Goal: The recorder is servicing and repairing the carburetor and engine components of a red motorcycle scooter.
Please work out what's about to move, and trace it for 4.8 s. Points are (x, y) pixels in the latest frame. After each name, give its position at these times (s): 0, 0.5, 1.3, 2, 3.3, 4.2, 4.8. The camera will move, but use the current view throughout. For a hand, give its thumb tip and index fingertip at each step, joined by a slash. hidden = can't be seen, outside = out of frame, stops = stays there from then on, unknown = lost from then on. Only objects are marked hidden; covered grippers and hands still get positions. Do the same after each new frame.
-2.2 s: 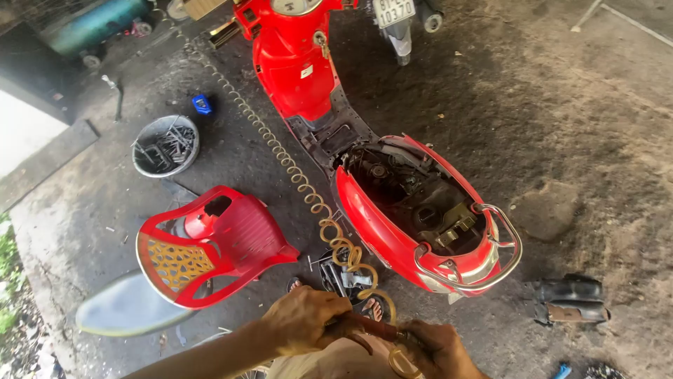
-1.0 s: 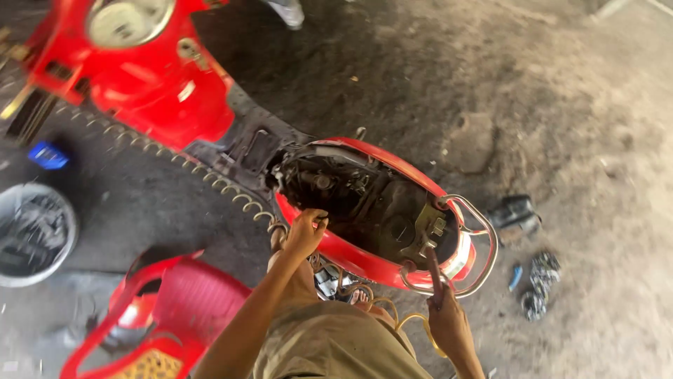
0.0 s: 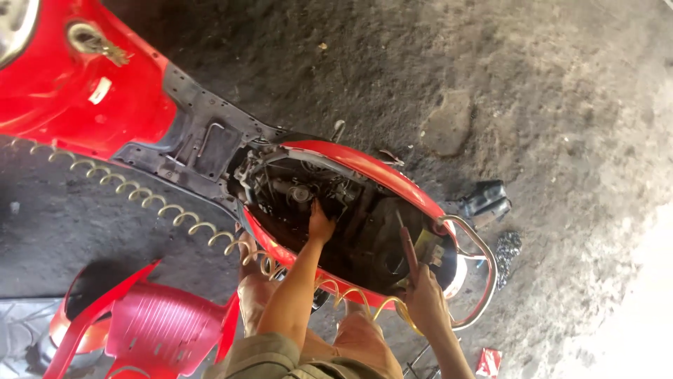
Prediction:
red air blow gun: (408, 251) (328, 212) (278, 187) (272, 183) (317, 198) (304, 209) (367, 227)
yellow coiled air hose: (198, 228) (175, 205) (171, 208) (182, 223) (174, 209) (181, 206) (179, 201)
left hand: (336, 214)/(315, 193) (338, 214)/(316, 189) (326, 205)/(326, 198) (314, 212)/(304, 200) (347, 215)/(330, 197) (354, 217)/(349, 206) (342, 221)/(325, 195)
right hand: (409, 280)/(419, 270) (347, 233)/(352, 222) (295, 207)/(297, 201) (286, 199)/(290, 195) (329, 213)/(336, 207) (325, 214)/(326, 212) (385, 244)/(388, 238)

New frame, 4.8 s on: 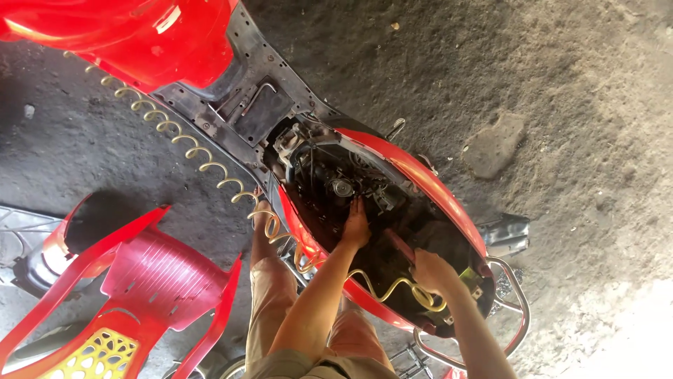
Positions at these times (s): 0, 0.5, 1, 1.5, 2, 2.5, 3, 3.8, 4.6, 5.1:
red air blow gun: (401, 246) (386, 199) (421, 238) (394, 218) (385, 196) (469, 287) (458, 354) (477, 365) (390, 226) (367, 173)
yellow coiled air hose: (216, 172) (221, 173) (223, 171) (223, 170) (227, 168) (258, 184) (253, 182) (248, 172) (259, 162) (252, 165)
left hand: (368, 226)/(358, 195) (367, 227)/(358, 194) (371, 224)/(359, 193) (370, 226)/(360, 194) (377, 223)/(367, 194) (379, 224)/(363, 194) (374, 225)/(364, 193) (376, 221)/(367, 192) (391, 222)/(377, 189) (391, 219)/(384, 199)
right hand: (416, 270)/(419, 263) (395, 222)/(402, 215) (424, 272)/(430, 258) (403, 249)/(411, 231) (397, 223)/(407, 211) (463, 327)/(479, 306) outside outside (397, 249)/(402, 248) (372, 194)/(378, 188)

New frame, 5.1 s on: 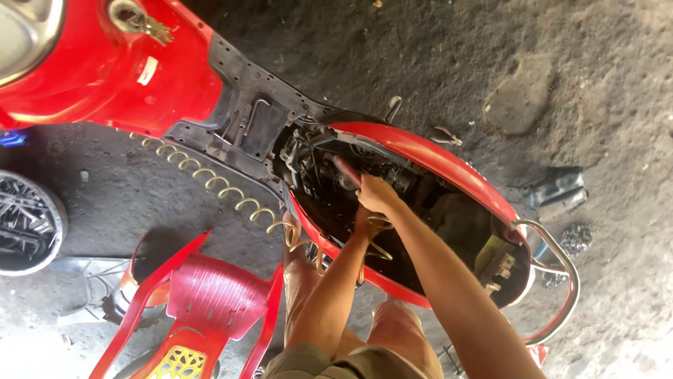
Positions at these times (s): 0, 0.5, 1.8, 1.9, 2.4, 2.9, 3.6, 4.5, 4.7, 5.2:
red air blow gun: (348, 172) (309, 176) (276, 208) (279, 224) (373, 212) (407, 274) (419, 299) (388, 287) (386, 285) (386, 241)
yellow coiled air hose: (231, 195) (225, 198) (199, 232) (200, 227) (187, 219) (207, 221) (214, 218) (225, 218) (220, 226) (211, 219)
left hand: (389, 211)/(378, 192) (383, 207)/(379, 196) (361, 215)/(359, 202) (361, 215)/(360, 202) (378, 228)/(351, 203) (377, 225)/(352, 197) (367, 225)/(357, 195) (358, 223)/(359, 197) (354, 220)/(357, 200) (273, 239)/(275, 223)
right hand: (357, 192)/(364, 183) (326, 192)/(328, 183) (300, 221)/(302, 210) (303, 232)/(302, 219) (384, 237)/(390, 222) (421, 301)/(429, 292) (435, 331)/(443, 315) (406, 317)/(412, 305) (406, 312)/(410, 295) (385, 267)/(395, 259)

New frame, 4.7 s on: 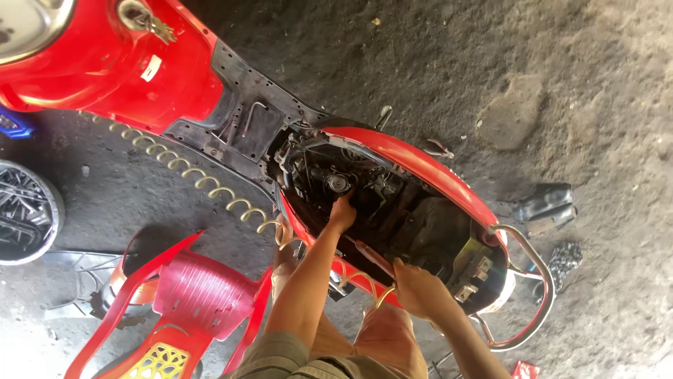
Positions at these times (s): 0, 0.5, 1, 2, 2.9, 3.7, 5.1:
red air blow gun: (375, 259) (377, 219) (356, 233) (359, 226) (348, 224) (186, 279) (307, 94)
yellow coiled air hose: (223, 196) (220, 192) (197, 161) (220, 159) (208, 148) (83, 149) hidden
left hand: (349, 206)/(354, 188) (271, 217)/(274, 202) (232, 225)/(240, 215) (242, 216)/(248, 215) (316, 192)/(319, 181) (200, 213)/(188, 222) (238, 176)/(243, 168)
right hand: (393, 284)/(398, 269) (375, 243)/(385, 236) (342, 248)/(350, 246) (347, 243)/(362, 236) (329, 247)/(345, 236) (206, 308)/(217, 292) (266, 118)/(285, 117)

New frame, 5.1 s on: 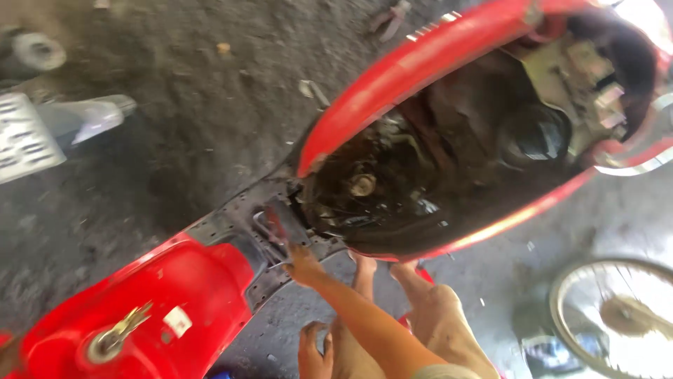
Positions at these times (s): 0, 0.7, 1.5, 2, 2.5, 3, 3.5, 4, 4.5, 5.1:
red air blow gun: (276, 224) (287, 233) stops
L-shaped metal socket wrench: (284, 257) (284, 257) (284, 257) (284, 257) (284, 257) (284, 257) (284, 257) (291, 245) (298, 233) (275, 230)
left hand: (329, 334)/(323, 325) (382, 252)/(377, 244) (401, 244)/(399, 241) (405, 254)/(404, 246) (384, 206)/(378, 196) (388, 174)/(374, 141) (370, 175)/(364, 150) (337, 213)/(325, 196) (299, 251)/(292, 254) (295, 259)/(283, 258)
right hand: (287, 265)/(293, 242) (520, 275)/(520, 274) (495, 165)/(490, 160) unknown

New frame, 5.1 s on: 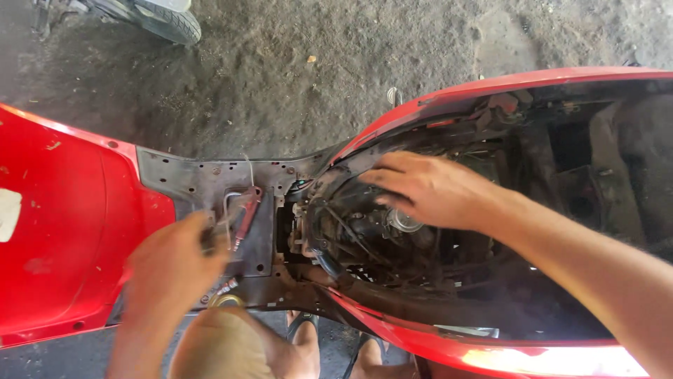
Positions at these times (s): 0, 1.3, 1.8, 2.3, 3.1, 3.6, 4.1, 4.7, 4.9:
L-shaped metal socket wrench: (219, 230) (374, 180) (362, 215) (373, 222) (390, 221) (390, 222) (396, 230) (382, 231) (381, 233)
left hand: (224, 243)/(209, 232) (375, 217)/(377, 200) (384, 230)/(382, 221) (376, 230)/(380, 217) (385, 235)/(389, 225) (382, 237)/(387, 228) (381, 240)/(389, 229) (376, 240)/(386, 231) (375, 239)/(385, 230)
right hand: (379, 204)/(363, 177) (385, 174)/(378, 173) (380, 212)/(374, 208) (392, 231)/(391, 211) (396, 237)/(401, 219) (392, 238)/(397, 221) (382, 235)/(394, 231) (403, 259)/(396, 244) (390, 257)/(388, 238)

